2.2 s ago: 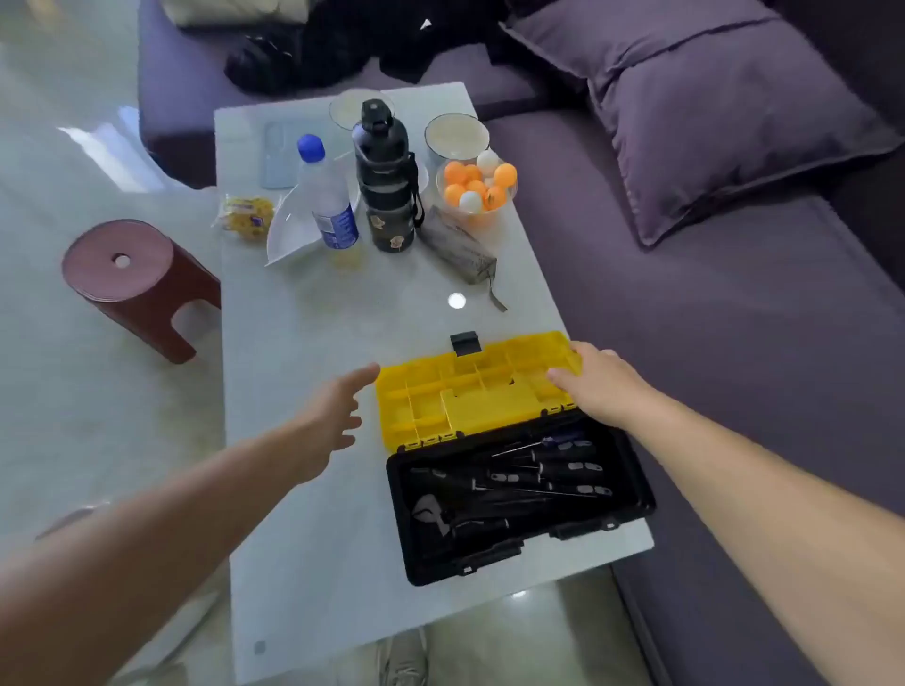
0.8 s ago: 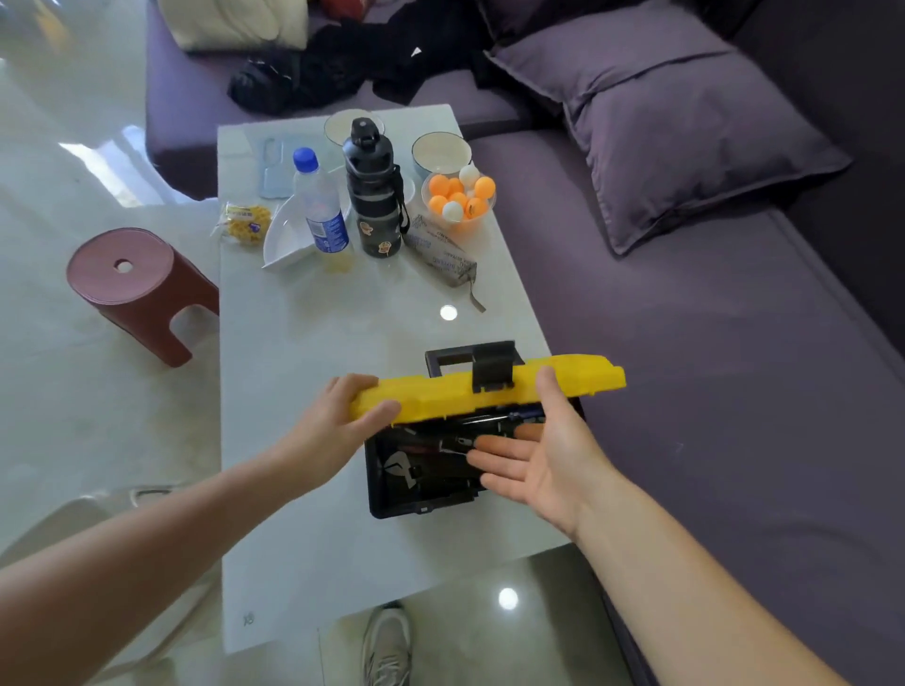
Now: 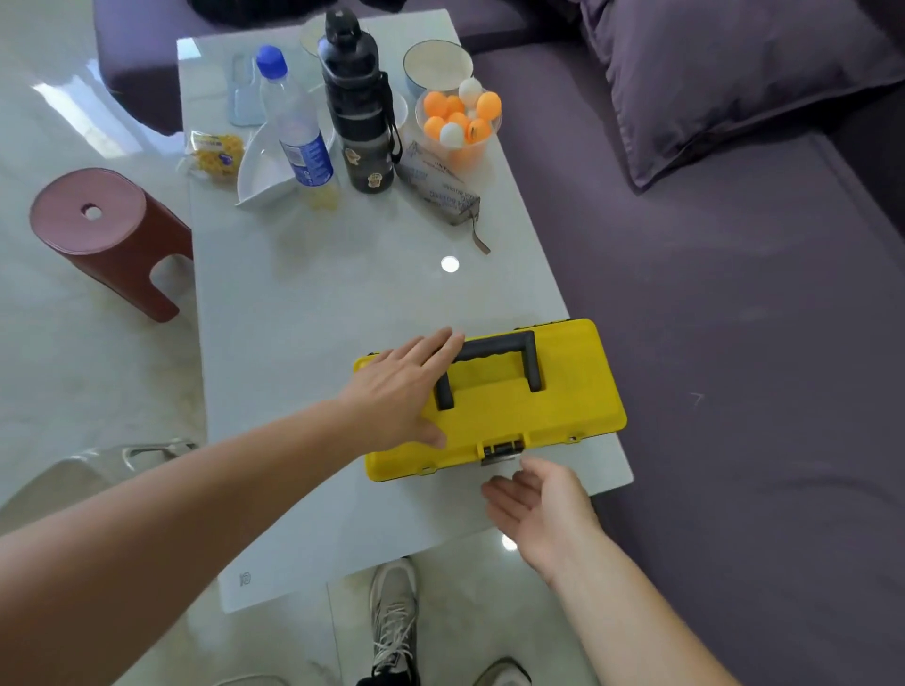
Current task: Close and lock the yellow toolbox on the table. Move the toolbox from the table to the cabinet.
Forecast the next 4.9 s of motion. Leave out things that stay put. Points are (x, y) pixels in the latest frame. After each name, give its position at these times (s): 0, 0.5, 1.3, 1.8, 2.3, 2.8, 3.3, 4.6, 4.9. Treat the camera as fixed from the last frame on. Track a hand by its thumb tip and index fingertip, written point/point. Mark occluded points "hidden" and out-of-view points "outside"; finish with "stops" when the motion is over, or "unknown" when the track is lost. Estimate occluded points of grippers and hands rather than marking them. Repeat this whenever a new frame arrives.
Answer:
yellow and black toolbox: (491, 400) (487, 392) (496, 404) (521, 418) hidden hidden hidden hidden hidden
left hand: (446, 444)/(460, 328) (448, 441)/(455, 327) (519, 389)/(523, 389) (542, 390)/(540, 392) unknown
right hand: (514, 462)/(502, 473) (512, 417)/(497, 434) (574, 406)/(579, 385) (581, 400)/(568, 351) unknown

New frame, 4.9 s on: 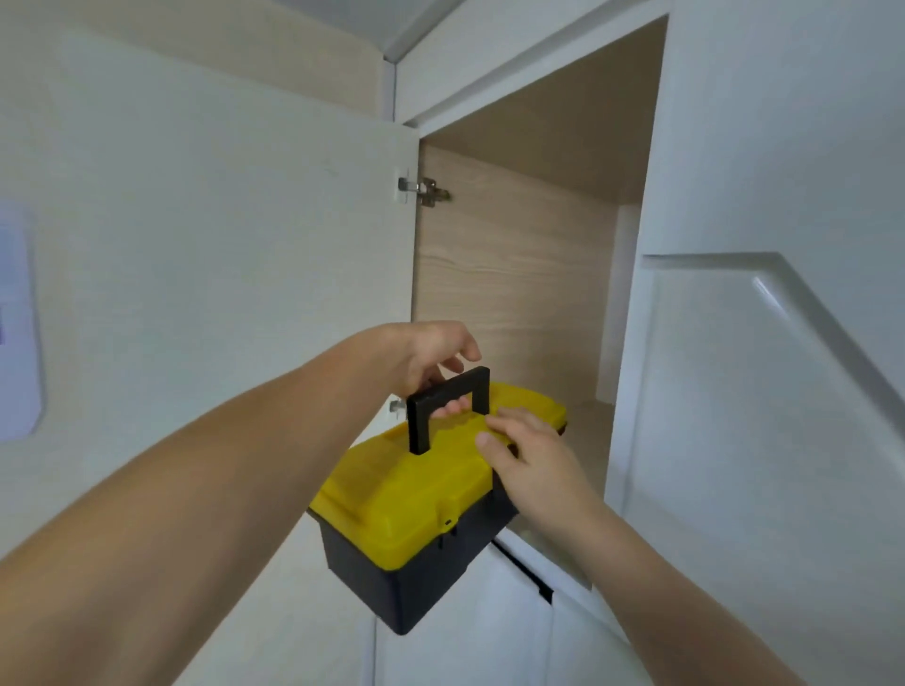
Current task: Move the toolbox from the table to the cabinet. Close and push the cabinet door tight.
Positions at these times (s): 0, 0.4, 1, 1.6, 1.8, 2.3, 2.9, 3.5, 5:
yellow and black toolbox: (428, 495) (487, 428) (525, 436) (516, 431) (517, 428) (552, 417) (575, 423) stops
white cabinet door: (233, 269) (233, 269) (233, 269) (233, 269) (233, 269) (233, 269) (233, 269) (264, 278) (349, 341)
left hand: (477, 360)/(462, 375) (537, 367)/(534, 378) (572, 385)/(568, 393) (495, 409)/(506, 407) (470, 462)/(486, 433) (516, 443)/(529, 410) (468, 433)/(471, 399) (120, 402)/(108, 381) (350, 492)/(372, 456)
right hand: (480, 431)/(480, 410) (468, 416)/(488, 392) (502, 432)/(524, 408) (501, 448)/(516, 419) (524, 478)/(515, 430) (555, 427)/(552, 396) (511, 421)/(500, 389) (276, 398)/(240, 370) (305, 319)/(324, 297)

